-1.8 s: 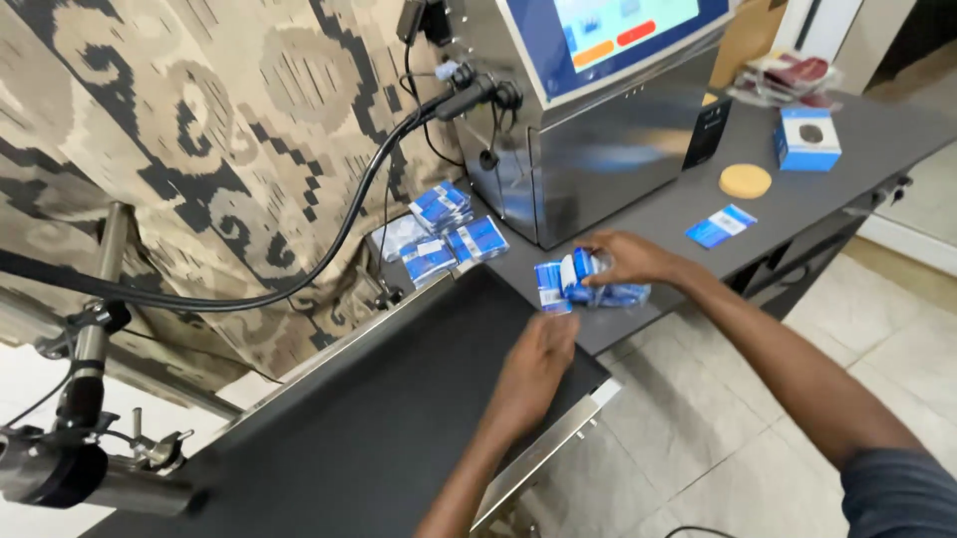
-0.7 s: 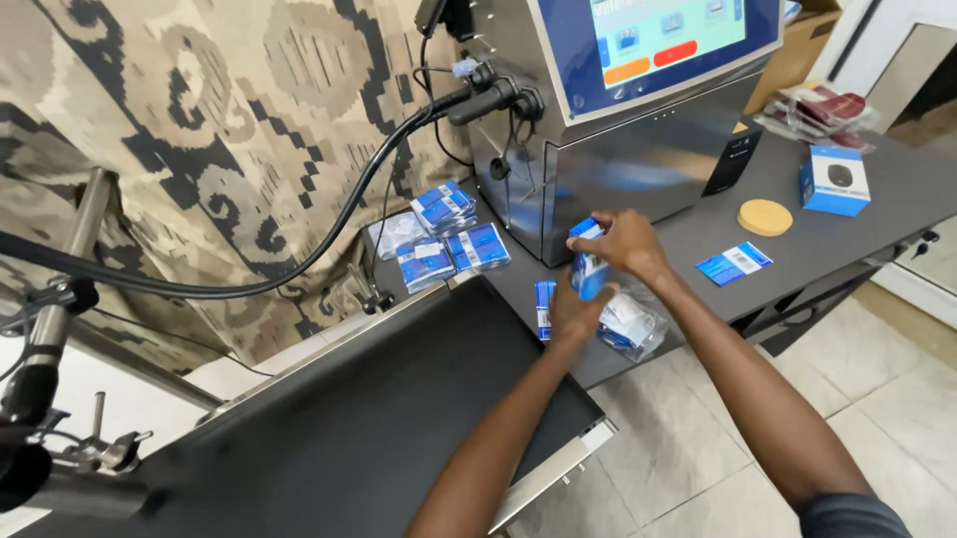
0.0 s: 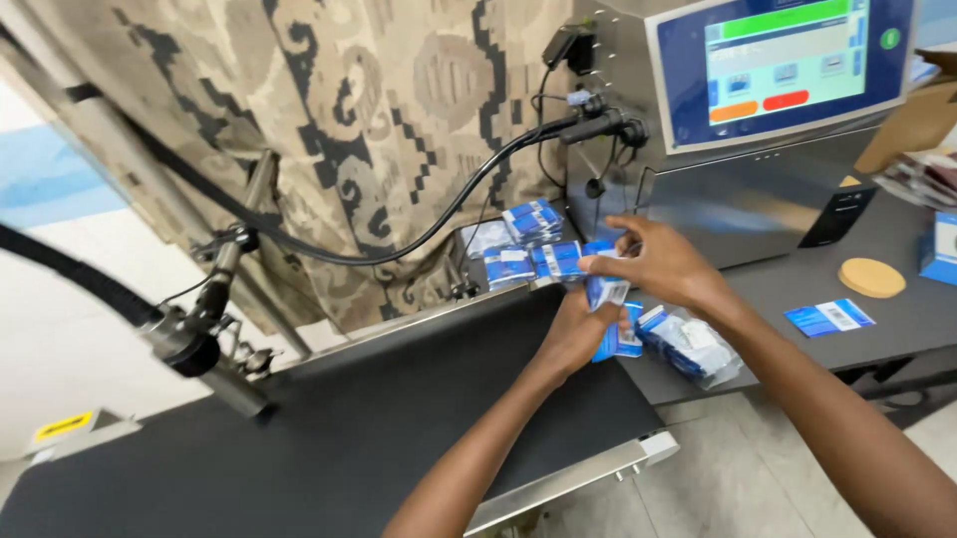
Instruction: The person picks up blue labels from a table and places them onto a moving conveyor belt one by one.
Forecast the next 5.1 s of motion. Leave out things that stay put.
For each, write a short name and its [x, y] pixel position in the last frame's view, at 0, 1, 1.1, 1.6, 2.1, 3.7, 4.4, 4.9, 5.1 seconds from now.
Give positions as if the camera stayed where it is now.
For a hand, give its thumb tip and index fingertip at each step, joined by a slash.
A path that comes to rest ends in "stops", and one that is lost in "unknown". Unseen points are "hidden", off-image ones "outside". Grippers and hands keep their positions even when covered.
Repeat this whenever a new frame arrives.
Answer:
stack of blue labels: [604, 278] outside outside outside outside hidden hidden outside outside
blue barcode label: hidden hidden hidden hidden hidden [359, 381] outside stops
left hand: [624, 310]/[630, 304] outside/[454, 527] outside/[441, 526] outside/[432, 520] outside/[401, 535] unknown
right hand: [583, 273]/[603, 230] [416, 532]/[392, 500] [420, 526]/[397, 490] outside/[417, 531] outside [436, 366]/[438, 359] [118, 505]/[116, 508] outside outside

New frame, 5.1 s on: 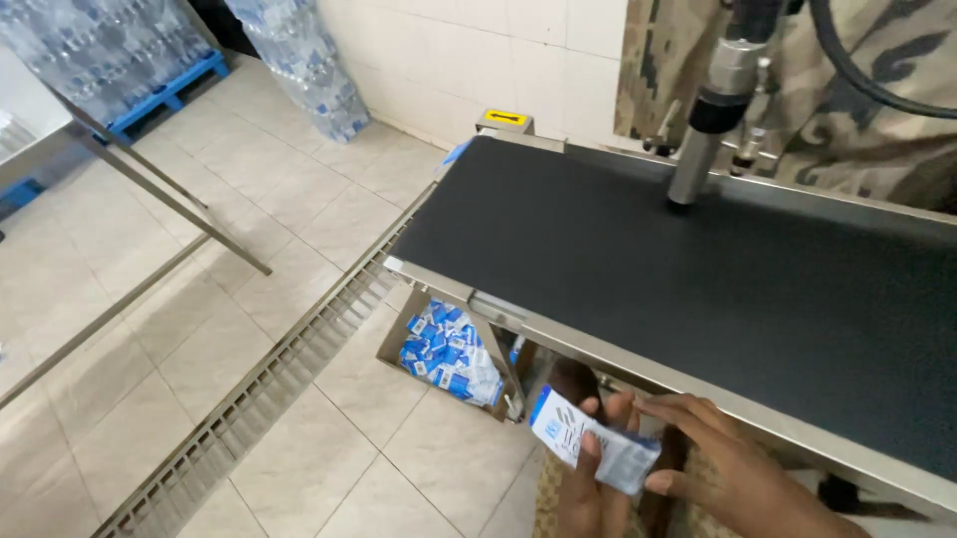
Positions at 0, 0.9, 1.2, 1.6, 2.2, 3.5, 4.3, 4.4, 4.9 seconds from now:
stack of blue labels: [594, 442] outside [910, 489] [798, 465] [756, 483] outside [688, 510] [690, 510] [667, 528]
blue barcode label: hidden hidden hidden hidden hidden [897, 482] outside outside [826, 216]
left hand: [589, 435]/[596, 402] [824, 448]/[872, 520] [841, 412]/[872, 431] [777, 455]/[836, 431] [770, 447]/[772, 436] [818, 466]/[889, 536] [677, 466]/[744, 498] [678, 465]/[745, 497] [673, 478]/[710, 521]
right hand: [647, 467]/[630, 397] outside/[892, 521] outside/[916, 468] outside/[817, 530] outside/[830, 516] [951, 444]/[938, 435] outside outside outside

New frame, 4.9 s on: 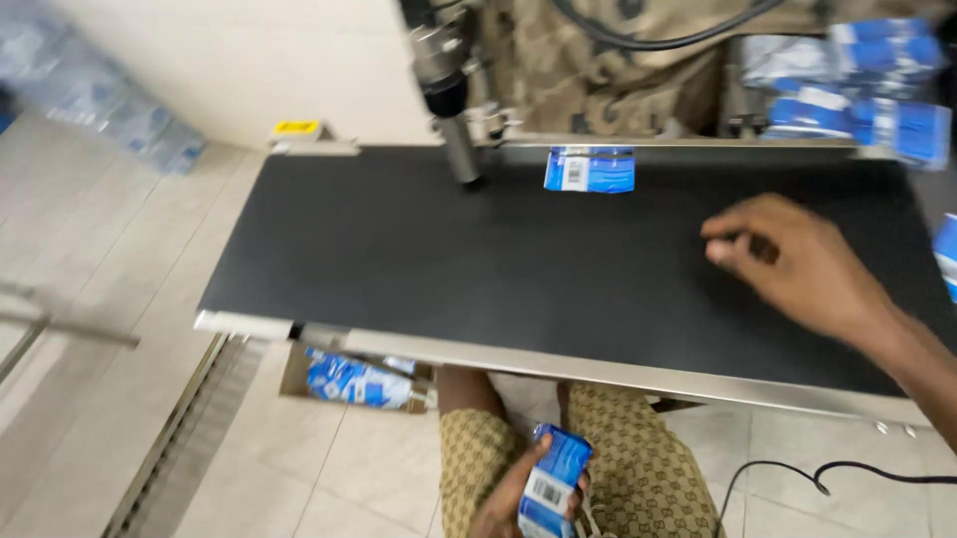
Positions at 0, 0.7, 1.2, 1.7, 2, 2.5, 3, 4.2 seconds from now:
stack of blue labels: [552, 484] [529, 482] [544, 483] [575, 477] [577, 472] [577, 496] [576, 487] [601, 480]
blue barcode label: hidden hidden hidden [635, 372] [745, 209] [733, 169] [606, 167] [606, 167]
left hand: [547, 437]/[587, 463] [546, 427]/[567, 450] [521, 432]/[572, 441] [562, 418]/[620, 446] [566, 418]/[619, 444] [562, 440]/[611, 472] [558, 432]/[613, 462] [575, 418]/[638, 456]
right hand: [714, 257]/[706, 239] [516, 482]/[504, 476] [571, 445]/[547, 418] [666, 333]/[663, 332] [785, 195]/[794, 173] [744, 157]/[748, 158] [722, 227]/[726, 235] [674, 330]/[677, 327]

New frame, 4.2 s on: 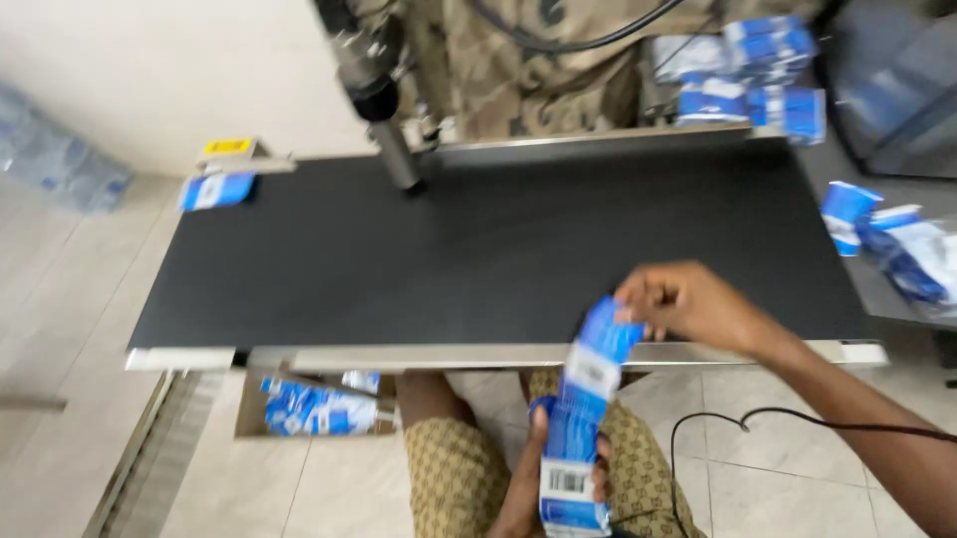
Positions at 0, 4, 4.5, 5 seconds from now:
stack of blue labels: [570, 471] [618, 395] [609, 406] [604, 412]
blue barcode label: hidden hidden [646, 282] [671, 208]
right hand: [618, 316]/[621, 312] [617, 370]/[610, 370] [665, 245]/[662, 242] [701, 190]/[706, 171]

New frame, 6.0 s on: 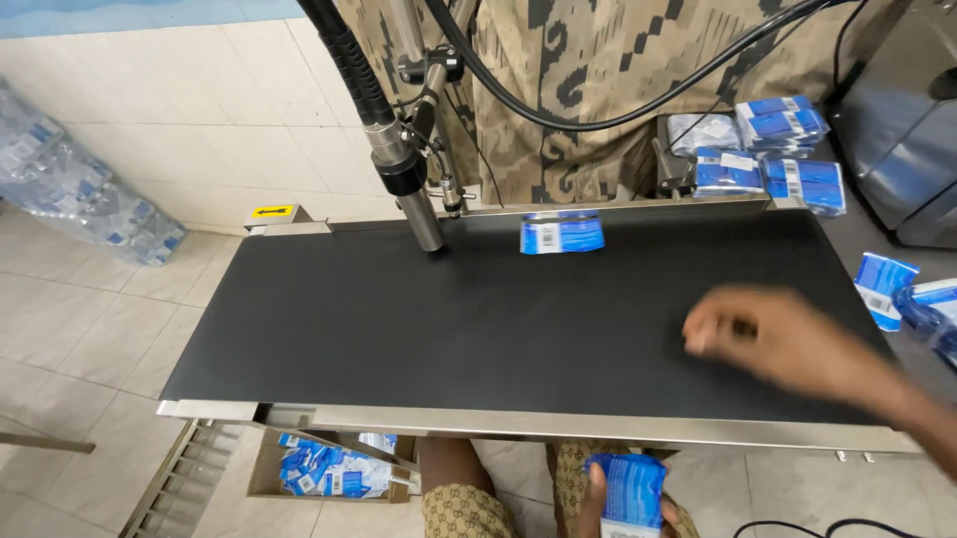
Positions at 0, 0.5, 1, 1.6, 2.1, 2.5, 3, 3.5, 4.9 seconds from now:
stack of blue labels: [628, 501] [634, 503] [626, 529] [614, 503] [615, 507] [630, 512] [626, 517] outside [623, 522]
blue barcode label: hidden hidden [644, 483] [733, 227] [662, 227] [662, 227] [662, 227] [662, 227] hidden
blue barcode label: hidden hidden hidden hidden hidden hidden hidden [640, 476] [555, 233]
left hand: [593, 468]/[666, 473] [603, 468]/[674, 480] [592, 474]/[677, 489] [583, 472]/[652, 469] [582, 474]/[650, 469] [594, 475]/[663, 475] [591, 477]/[656, 484] [589, 476]/[663, 491] [580, 462]/[661, 504]
right hand: [697, 345]/[687, 338] [639, 467]/[629, 465] [666, 433]/[657, 441] [771, 217]/[783, 208] [745, 214]/[763, 218] [649, 428]/[638, 400] [625, 470]/[616, 469] [655, 418]/[644, 422] [639, 436]/[642, 413]

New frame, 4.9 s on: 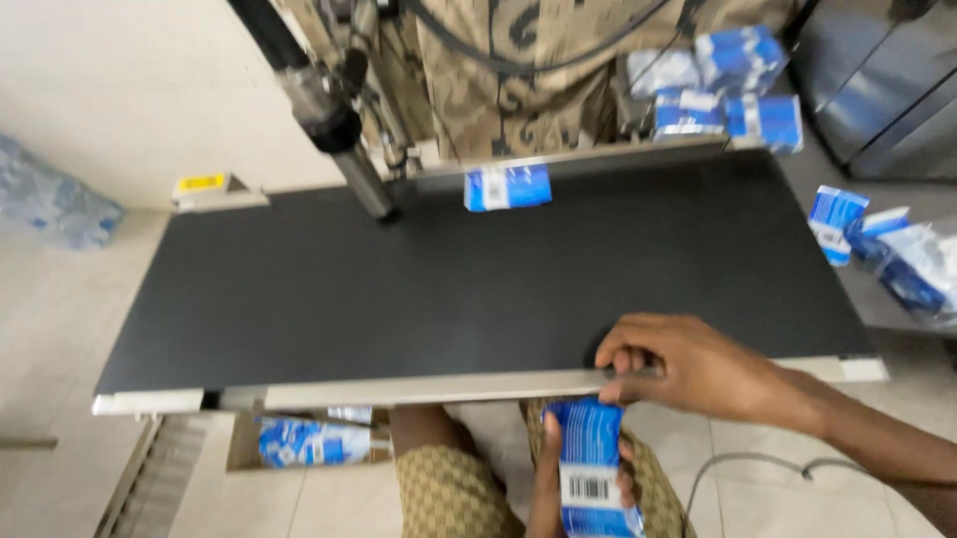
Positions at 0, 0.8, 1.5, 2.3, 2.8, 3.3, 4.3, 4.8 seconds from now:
stack of blue labels: [591, 471] [600, 488] [586, 475] [600, 483] [597, 485] [599, 484] [582, 481] [590, 481]
blue barcode label: hidden [618, 321] [644, 173] [433, 199] [433, 199] [433, 199] hidden hidden
blue barcode label: hidden hidden hidden hidden hidden hidden [661, 173] [551, 185]
left hand: [548, 419]/[626, 451] [561, 435]/[635, 429] [545, 433]/[616, 426] [561, 434]/[630, 432] [561, 433]/[628, 443] [560, 432]/[630, 451] [544, 439]/[613, 429] [552, 435]/[619, 427]
right hand: [601, 391]/[604, 367] [647, 292]/[634, 266] [675, 164]/[688, 166] [606, 388]/[609, 381] [591, 428]/[590, 424] [598, 433]/[593, 431] [685, 166]/[710, 147] [646, 244]/[653, 238]

